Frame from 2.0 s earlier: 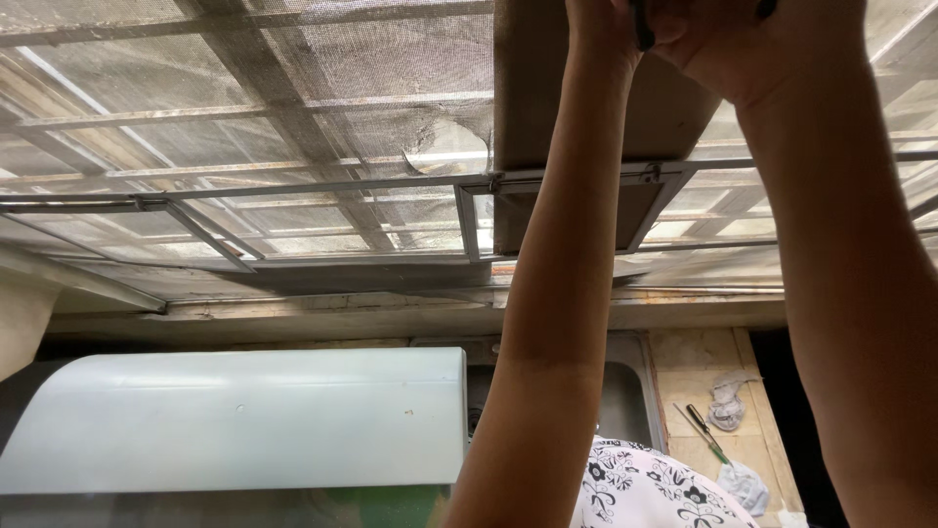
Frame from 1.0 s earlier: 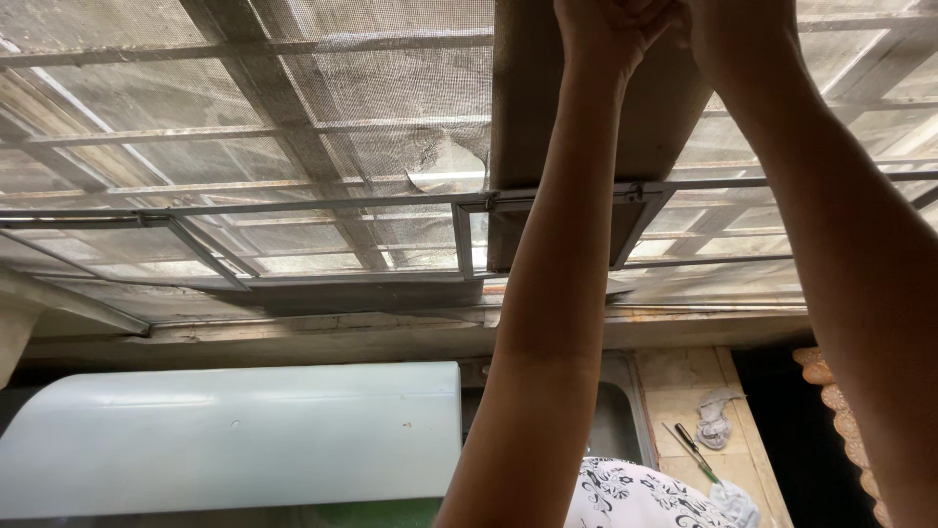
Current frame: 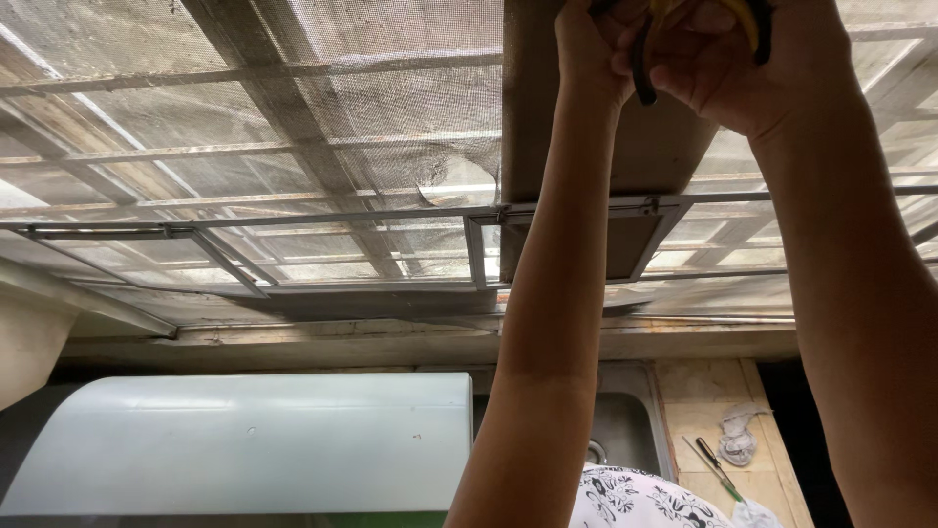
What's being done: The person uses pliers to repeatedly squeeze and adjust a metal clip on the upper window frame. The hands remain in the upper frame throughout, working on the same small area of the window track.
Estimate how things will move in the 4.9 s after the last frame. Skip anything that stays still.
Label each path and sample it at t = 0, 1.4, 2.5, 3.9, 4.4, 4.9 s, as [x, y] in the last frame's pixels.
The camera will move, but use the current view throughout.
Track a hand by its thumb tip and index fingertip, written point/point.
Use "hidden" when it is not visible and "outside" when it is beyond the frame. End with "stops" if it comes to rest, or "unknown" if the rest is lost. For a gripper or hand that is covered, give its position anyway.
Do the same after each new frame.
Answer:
yellow and black pliers: [698, 18] hidden [671, 45] hidden outside [675, 54]
right hand: outside/[676, 11] [666, 8]/[675, 35] [698, 23]/[667, 48] [675, 6]/[684, 24] [692, 20]/[709, 8] [702, 25]/[685, 63]

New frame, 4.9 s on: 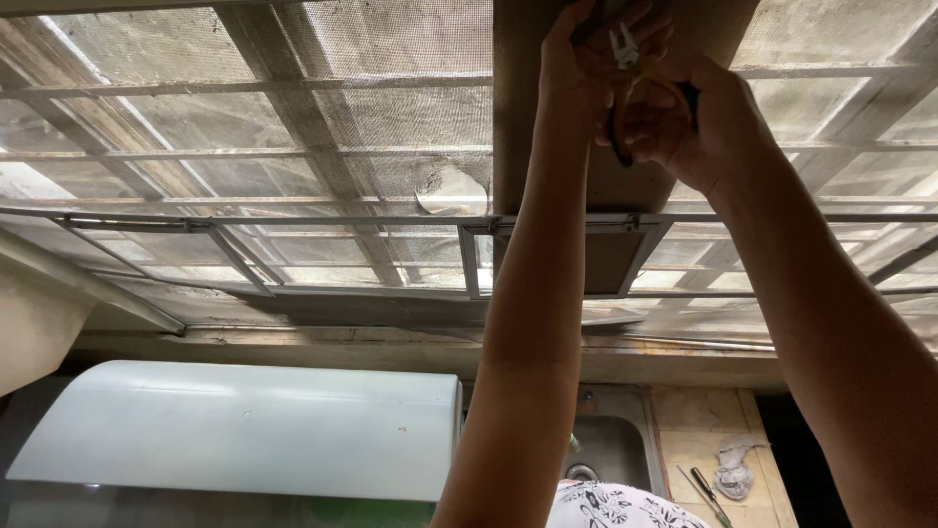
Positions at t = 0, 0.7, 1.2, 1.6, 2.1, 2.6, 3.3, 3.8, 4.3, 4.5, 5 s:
yellow and black pliers: [642, 82] [647, 45] [647, 23] [644, 56] [645, 71] [644, 44] [639, 41] [640, 35] [638, 43] [637, 46] [635, 54]
left hand: [587, 6]/[645, 7] [599, 12]/[631, 17] [603, 7]/[627, 18] [596, 3]/[629, 5] [566, 5]/[638, 11] [570, 3]/[630, 8] [579, 2]/[629, 7] [588, 4]/[628, 10] [590, 21]/[616, 24] [584, 19]/[611, 23] outside
right hand: [664, 58]/[651, 90] [684, 17]/[657, 48] [641, 53]/[665, 61] [651, 69]/[668, 64] [680, 44]/[639, 65] [674, 12]/[641, 36] [674, 12]/[627, 37] [655, 2]/[622, 17] [630, 46]/[633, 60] [627, 56]/[636, 65] [655, 29]/[627, 49]

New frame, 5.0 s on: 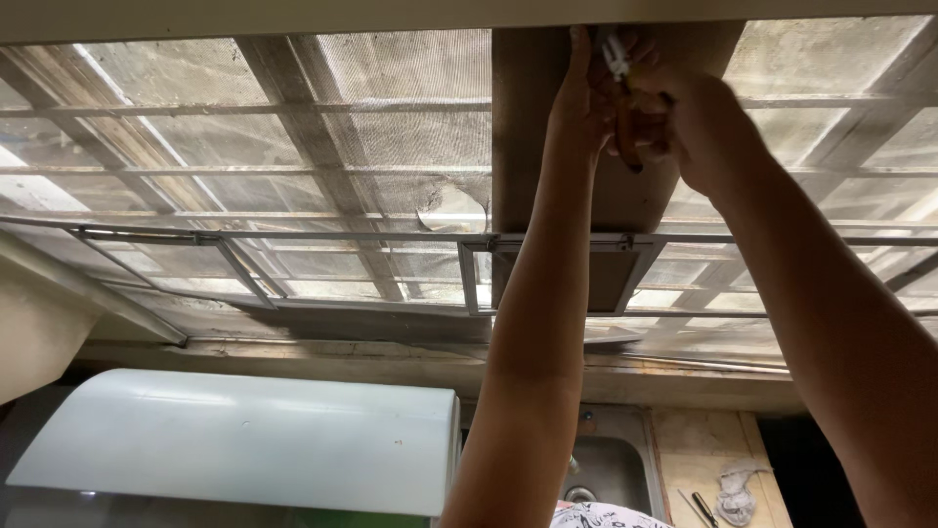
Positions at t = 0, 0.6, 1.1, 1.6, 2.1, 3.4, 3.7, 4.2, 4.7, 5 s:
yellow and black pliers: [627, 88] [632, 79] [634, 77] [742, 52] [718, 48] [677, 61] [679, 59] [684, 68] [679, 62] [672, 68]
thin grey metal strip: hidden hidden hidden [604, 171] [604, 156] [601, 150] [604, 149] [611, 149] [609, 154] [601, 153]
left hand: [570, 30]/[620, 37] [576, 41]/[619, 57] [582, 46]/[618, 52] [647, 9]/[624, 5] outside outside outside outside outside outside
right hand: [645, 67]/[621, 84] [663, 62]/[628, 68] [641, 95]/[643, 130] [754, 75]/[774, 38] [741, 64]/[737, 22] [688, 68]/[696, 22] [687, 77]/[698, 24] [688, 68]/[695, 28] [690, 68]/[697, 27] [683, 80]/[691, 41]

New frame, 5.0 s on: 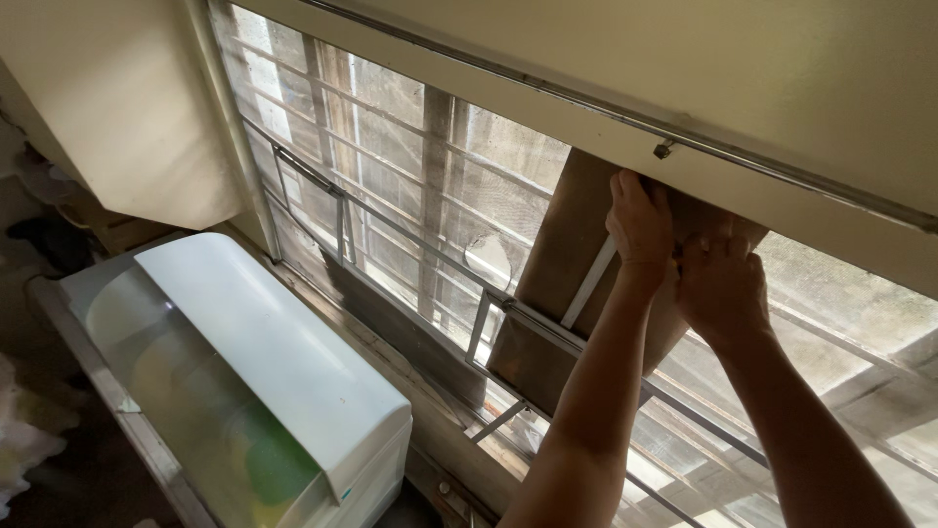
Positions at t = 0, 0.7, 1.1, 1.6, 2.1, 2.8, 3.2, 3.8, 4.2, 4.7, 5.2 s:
yellow and black pliers: [677, 254] hidden hidden hidden hidden hidden hidden [677, 279] [693, 283] [717, 289] [667, 268]
thin grey metal strip: [591, 282] hidden hidden hidden hidden hidden hidden [589, 301] [591, 291] [621, 255] [653, 218]
left hand: [659, 177]/[638, 172] [653, 184]/[611, 171] [691, 195]/[664, 181] [693, 194]/[670, 185] [682, 188]/[662, 187] [686, 197]/[658, 180] [661, 188]/[631, 182] [665, 188]/[637, 178] [662, 188]/[647, 187] [653, 207]/[651, 183] [634, 230]/[640, 209]
right hand: [682, 268]/[700, 243] [680, 276]/[695, 257] [689, 297]/[714, 283] [687, 297]/[712, 288] [678, 291]/[702, 293] [694, 277]/[722, 257] [678, 293]/[698, 270] [684, 290]/[702, 256] [681, 289]/[705, 258] [705, 307]/[709, 282] [691, 263]/[659, 270]

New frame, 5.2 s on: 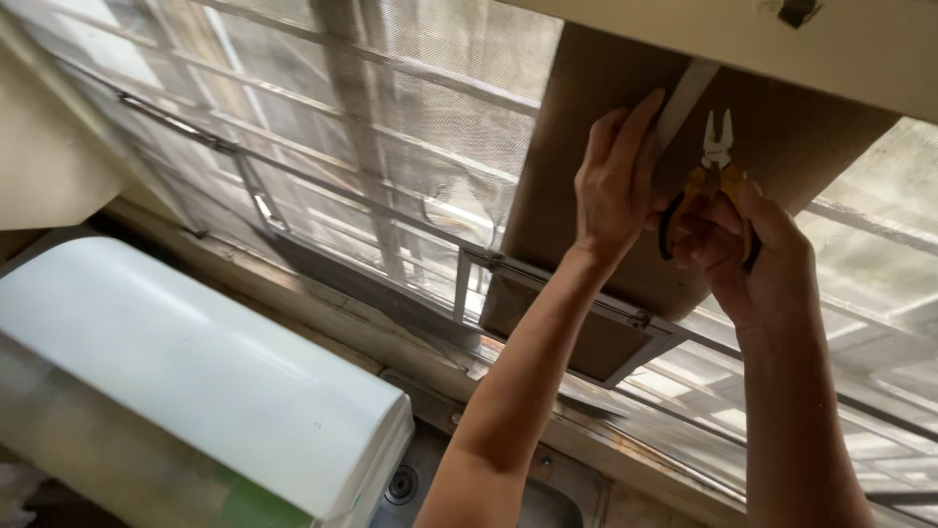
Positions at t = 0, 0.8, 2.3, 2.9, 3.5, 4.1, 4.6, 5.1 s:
yellow and black pliers: [714, 188] [682, 145] [669, 154] [632, 153] [653, 190] [661, 169] stops
thin grey metal strip: [679, 110] [669, 119] [679, 137] [680, 148] [677, 161] [684, 142] [682, 144] [682, 150]
left hand: [648, 135]/[656, 100] [637, 181]/[637, 150] [641, 192]/[635, 167] [642, 191]/[641, 167] [645, 193]/[647, 154] [641, 204]/[639, 173] stops
right hand: [753, 176]/[699, 193] [730, 149]/[694, 208] [721, 174]/[673, 213] [677, 171]/[642, 210] [692, 189]/[667, 225] [709, 185]/[665, 233] [719, 184]/[678, 228] [720, 173]/[674, 220]

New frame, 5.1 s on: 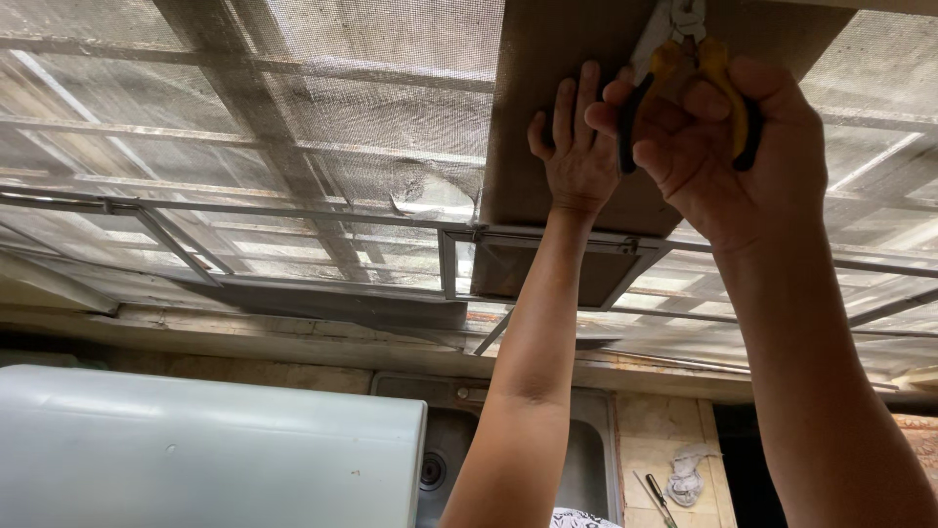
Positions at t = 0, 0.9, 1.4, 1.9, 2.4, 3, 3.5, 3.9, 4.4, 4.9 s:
yellow and black pliers: [689, 70] [699, 63] [699, 53] [700, 45] [718, 23] [692, 117] [679, 94] [676, 82] [691, 75] [674, 104]
thin grey metal strip: [648, 44] [650, 53] [489, 347] [642, 65] [622, 77] hidden hidden hidden hidden [635, 71]
left hand: [617, 115]/[612, 89] [621, 121]/[618, 83] [632, 115]/[632, 90] [617, 128]/[617, 87] [591, 92]/[598, 72] [617, 59]/[610, 49] [613, 79]/[603, 54] [616, 79]/[610, 55] [621, 72]/[615, 52] [630, 63]/[618, 52]
right hand: [746, 56]/[717, 124] [751, 57]/[724, 117] [739, 83]/[726, 121] [689, 124]/[729, 103] [700, 110]/[727, 70] [729, 124]/[686, 124] [732, 93]/[703, 137] [737, 89]/[713, 144] [749, 71]/[723, 121] [678, 135]/[677, 157]

